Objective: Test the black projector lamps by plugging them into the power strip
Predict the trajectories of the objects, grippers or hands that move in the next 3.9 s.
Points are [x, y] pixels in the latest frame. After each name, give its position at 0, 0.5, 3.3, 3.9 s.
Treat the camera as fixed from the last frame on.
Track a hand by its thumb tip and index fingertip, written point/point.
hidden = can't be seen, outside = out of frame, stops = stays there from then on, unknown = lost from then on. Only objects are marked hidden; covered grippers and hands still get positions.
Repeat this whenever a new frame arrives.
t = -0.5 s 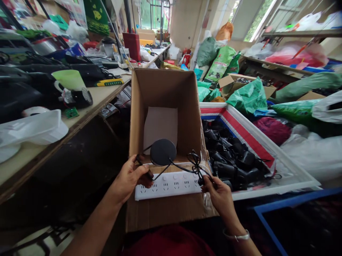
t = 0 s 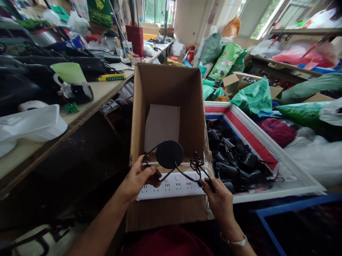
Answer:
black projector lamp with cord: [169, 155] [173, 153] [181, 169] [179, 166]
left hand: [158, 167]/[153, 161] [164, 163]/[158, 159] [168, 182]/[169, 173] [171, 183]/[168, 178]

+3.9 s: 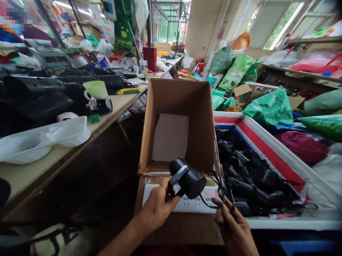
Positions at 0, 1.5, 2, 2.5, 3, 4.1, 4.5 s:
black projector lamp with cord: [187, 178] outside outside outside outside outside outside
left hand: [178, 196]/[175, 190] outside outside outside outside outside outside
right hand: [222, 206]/[218, 197] outside outside outside outside outside unknown

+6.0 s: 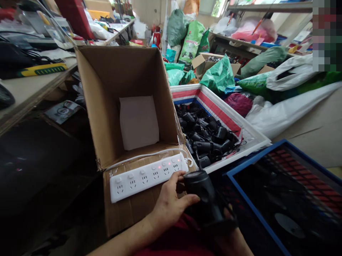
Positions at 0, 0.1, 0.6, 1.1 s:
black projector lamp with cord: [206, 199] [209, 199] [204, 198] [209, 190]
left hand: [200, 198]/[191, 176] [199, 200]/[190, 177] [205, 195]/[195, 180] [209, 232]/[187, 165]
right hand: [224, 205]/[201, 205] [226, 199]/[201, 215] [215, 204]/[197, 220] [214, 199]/[212, 184]

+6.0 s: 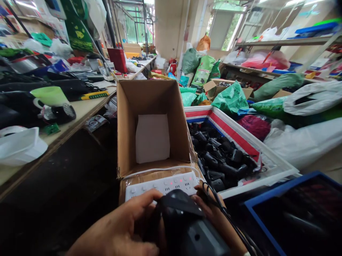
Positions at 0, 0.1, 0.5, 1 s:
black projector lamp with cord: [190, 228] [184, 221] [166, 207] [161, 193]
left hand: outside/[171, 208] [145, 248]/[160, 195] [132, 231]/[145, 197] [138, 207]/[143, 188]

